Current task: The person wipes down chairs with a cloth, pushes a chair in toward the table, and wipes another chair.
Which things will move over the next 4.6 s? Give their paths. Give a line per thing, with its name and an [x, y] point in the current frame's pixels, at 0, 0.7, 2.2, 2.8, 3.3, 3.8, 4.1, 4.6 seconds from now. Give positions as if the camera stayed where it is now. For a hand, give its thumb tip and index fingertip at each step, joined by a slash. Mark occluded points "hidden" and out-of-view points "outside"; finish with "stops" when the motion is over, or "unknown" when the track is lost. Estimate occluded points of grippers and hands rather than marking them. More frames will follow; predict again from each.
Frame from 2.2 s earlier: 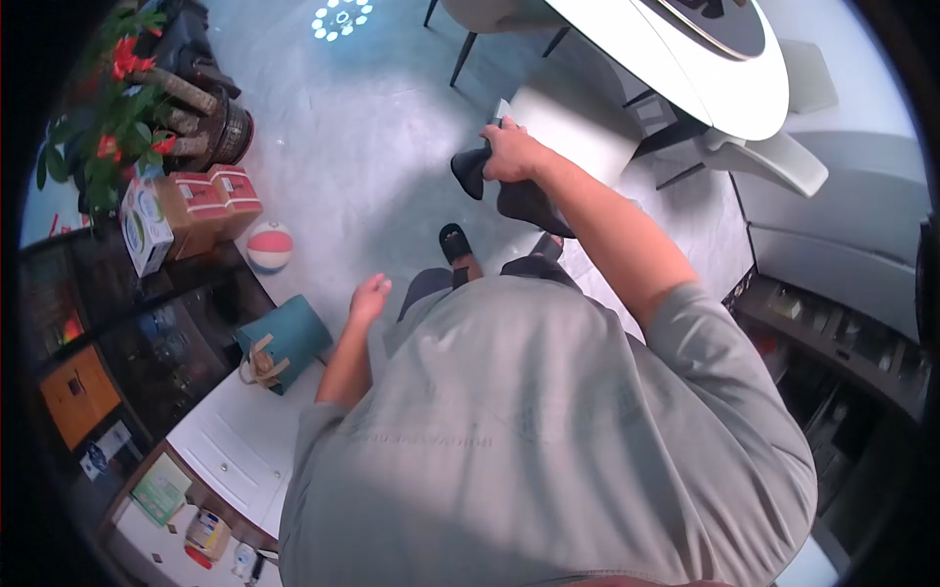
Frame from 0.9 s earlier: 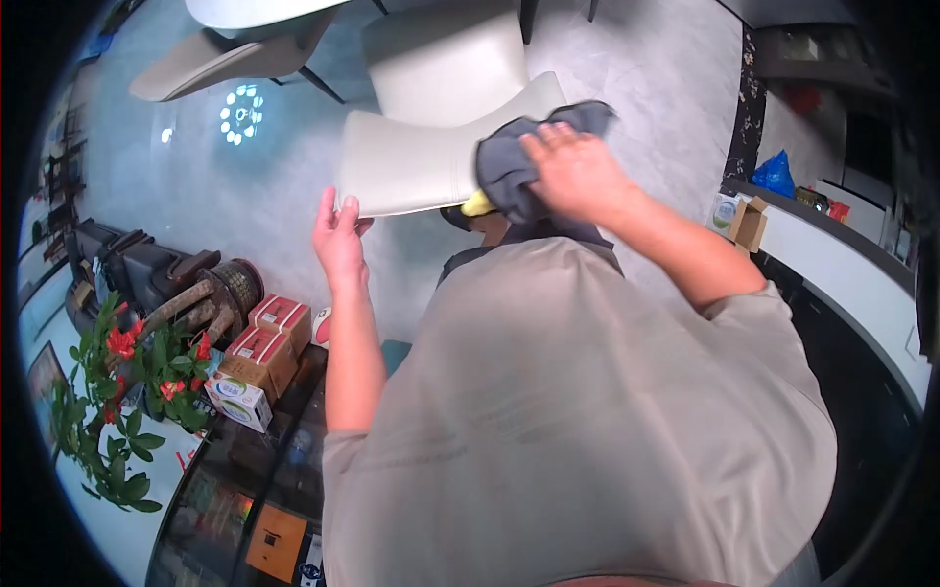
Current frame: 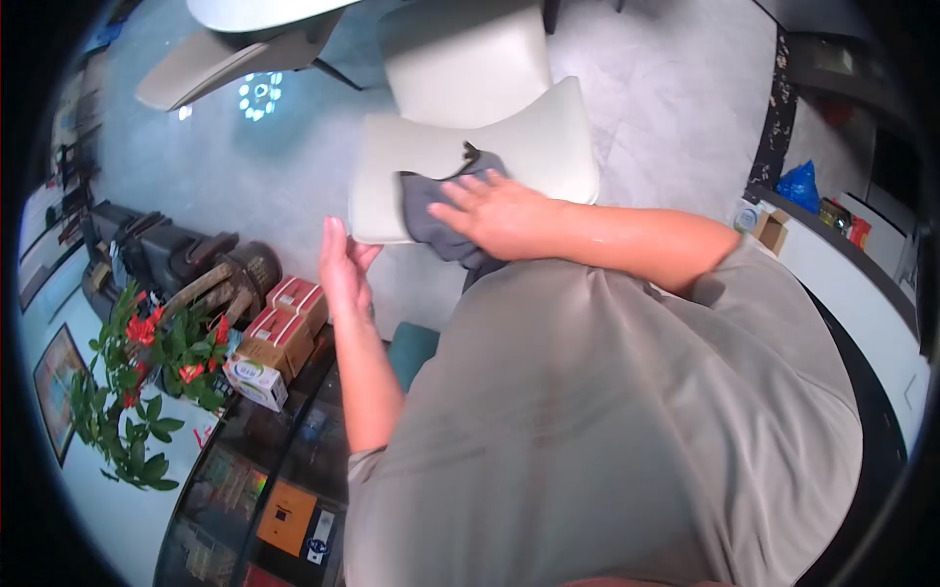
gray and yellow cloth: [445, 213] [433, 201] [384, 189] [542, 192] [594, 138] [569, 159] [566, 99] [560, 166]
cream dining chair: [473, 129] [471, 131] [462, 133] [472, 127] [493, 119] [495, 104] [500, 104] [496, 92]
left hand: [335, 220]/[338, 217] [328, 229]/[357, 220] [391, 292]/[380, 282] [388, 194]/[370, 184] [477, 183]/[468, 170] [471, 181]/[469, 170] stops
right hand: [481, 227]/[443, 204] [428, 254]/[398, 229] [370, 259]/[361, 229] [581, 209]/[565, 167] [629, 142]/[629, 125] [579, 169]/[577, 170] [549, 93]/[546, 98] [569, 174]/[553, 162]

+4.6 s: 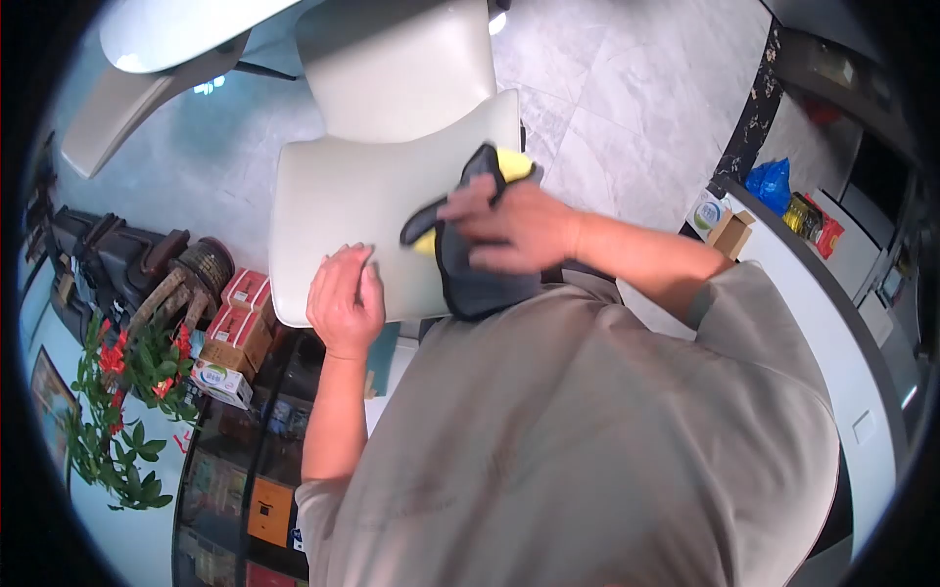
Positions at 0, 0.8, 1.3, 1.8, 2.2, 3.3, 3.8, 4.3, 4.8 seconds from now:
gray and yellow cloth: [473, 242] [474, 198] [481, 171] [489, 160] [457, 223] [481, 167] [477, 216] [476, 117] [416, 221]
cream dining chair: [399, 150] [396, 172] [391, 176] [390, 174] [392, 170] [393, 171] [397, 159] [398, 165] [384, 169]
left hand: [367, 266]/[367, 248] [363, 266]/[364, 249] [363, 266]/[363, 250] [361, 265]/[361, 248] [360, 267]/[362, 248] [362, 269]/[364, 254] [363, 267]/[364, 250] [361, 267]/[359, 249] [356, 295]/[342, 259]
right hand: [482, 255]/[466, 234] [487, 204]/[481, 192] [487, 179]/[466, 166] [492, 179]/[466, 160] [478, 294]/[449, 277] [475, 178]/[484, 178] [486, 227]/[467, 202] [463, 117]/[480, 117] [394, 236]/[383, 195]

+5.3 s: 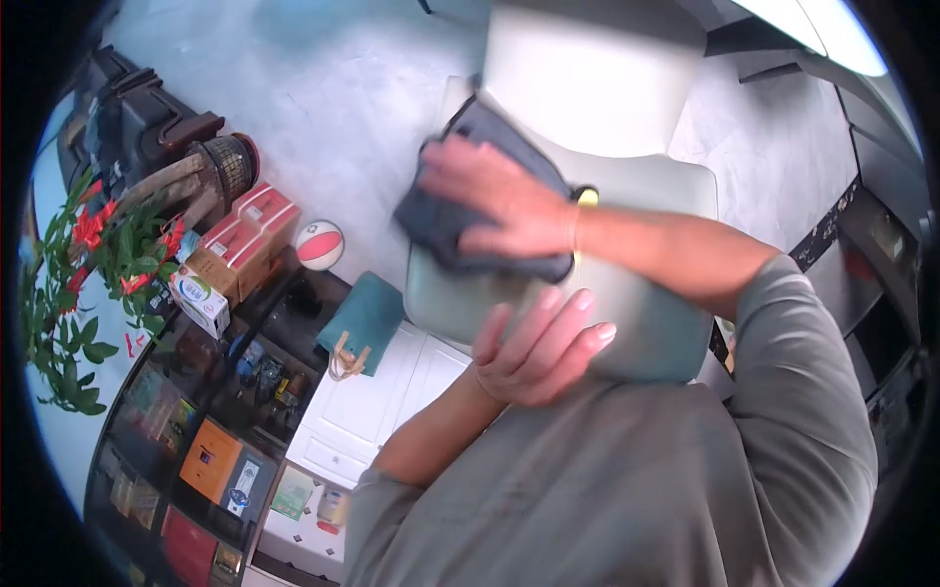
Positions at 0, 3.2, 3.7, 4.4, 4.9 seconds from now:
gray and yellow cloth: [473, 198] [537, 41] [524, 59] [511, 20] [488, 49]
cream dining chair: [580, 176] [556, 159] [546, 158] [549, 153] [551, 137]
left hand: [592, 347]/[589, 325] [532, 338]/[549, 297] [531, 340]/[539, 298] [524, 352]/[526, 324] [525, 324]/[530, 284]
right hand: [463, 242]/[427, 178] [558, 0]/outside [513, 94]/[486, 79] [478, 37]/[491, 29] [470, 84]/[480, 78]

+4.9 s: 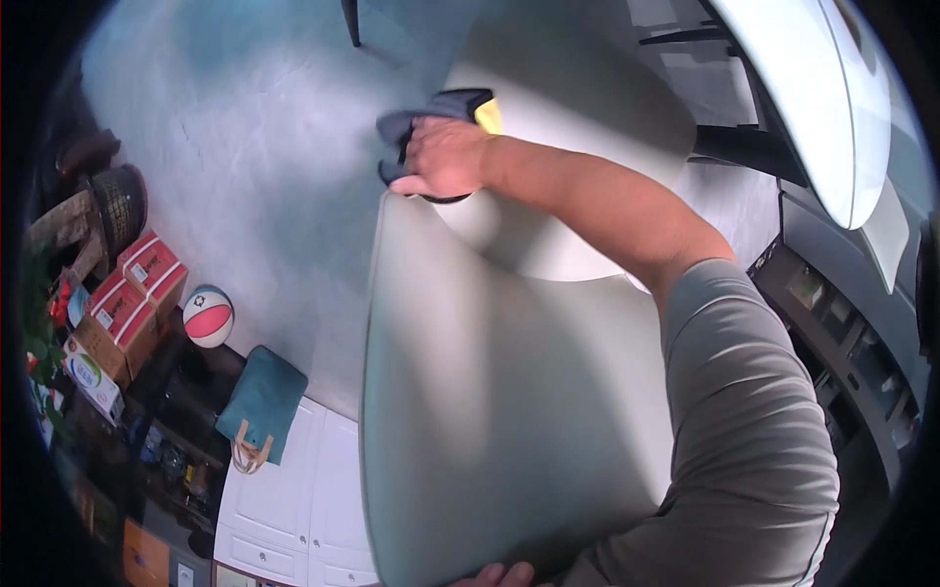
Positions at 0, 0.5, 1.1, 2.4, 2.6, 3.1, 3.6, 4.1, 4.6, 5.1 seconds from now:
gray and yellow cloth: [436, 129] [572, 62] [609, 201] [630, 140] [503, 183] [492, 142] [546, 228] [509, 211] [510, 198] [558, 224]
cream dining chair: [526, 308] [541, 302] [576, 320] [542, 315] [545, 315] [513, 337] [525, 342] [521, 349] [526, 355] [517, 349]
left hand: [527, 586]/[543, 576] outside/[548, 572] outside/[543, 569] outside/[544, 567] outside/[542, 574] outside/[546, 571] outside/[546, 571] outside/[539, 569] outside/[552, 568] outside/[543, 569]
right hand: [404, 184]/[417, 169] [558, 27]/[586, 8] [567, 193]/[625, 197] [595, 115]/[644, 102] [486, 218]/[470, 172] [460, 128]/[461, 90] [576, 274]/[554, 271] [489, 252]/[456, 192] [480, 234]/[463, 216] [529, 252]/[518, 245]

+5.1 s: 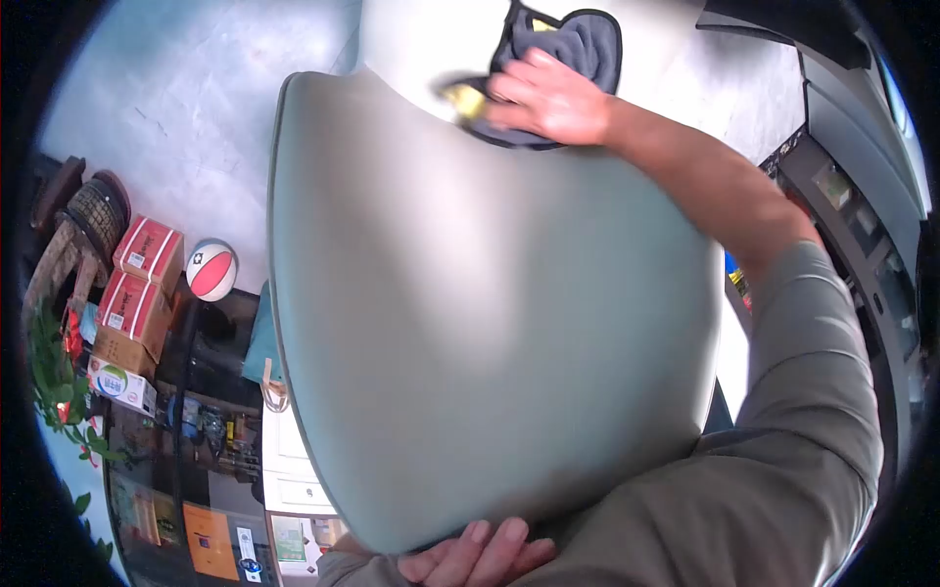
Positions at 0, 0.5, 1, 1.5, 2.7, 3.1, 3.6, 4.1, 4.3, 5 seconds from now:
gray and yellow cloth: [543, 76] [660, 96] [553, 81] [514, 4] [646, 128] [688, 237] [677, 425] [653, 454] [690, 427] [742, 412]
cream dining chair: [499, 235] [527, 218] [538, 179] [535, 164] [530, 204] [595, 234] [618, 337] [592, 275] [644, 190] [707, 81]
left hand: [539, 550]/[541, 531] [536, 554]/[541, 535] [538, 557]/[545, 527] [552, 548]/[555, 518] [527, 528]/[509, 506] [529, 532]/[526, 513] [462, 550]/[448, 586] [354, 512]/[325, 407] outside/[131, 388] unknown
right hand: [511, 113]/[496, 106] [658, 132]/[633, 130] [558, 99]/[507, 95] [467, 41]/[426, 24] [647, 142]/[630, 142] [713, 216]/[684, 205] [710, 435]/[696, 367] [720, 456]/[704, 416] [781, 435]/[770, 382] [830, 420]/[793, 365]

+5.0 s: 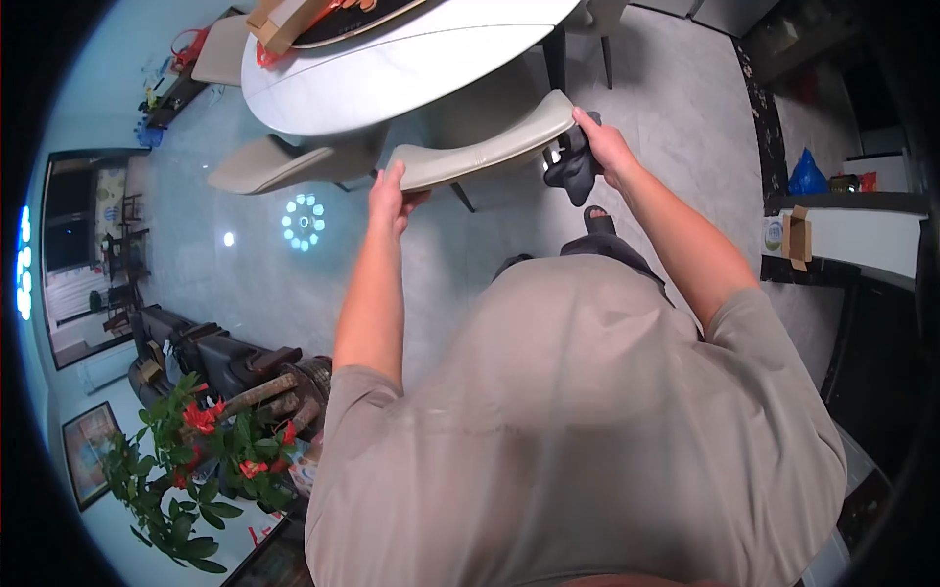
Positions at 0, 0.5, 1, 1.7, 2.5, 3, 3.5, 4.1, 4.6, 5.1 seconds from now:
gray and yellow cloth: [574, 161] [564, 157] [616, 158] [744, 249] [771, 1] outside outside outside outside outside
cream dining chair: [477, 144] [472, 143] [477, 142] [488, 133] [496, 112] stops
left hand: [401, 162]/[392, 166] [401, 167]/[389, 164] [397, 162]/[407, 169] [428, 158]/[401, 176] [760, 2]/outside outside outside outside outside outside
right hand: [570, 111]/[566, 133] [553, 124]/[561, 129] [607, 152]/[610, 141] [745, 249]/[753, 239] outside outside outside unknown

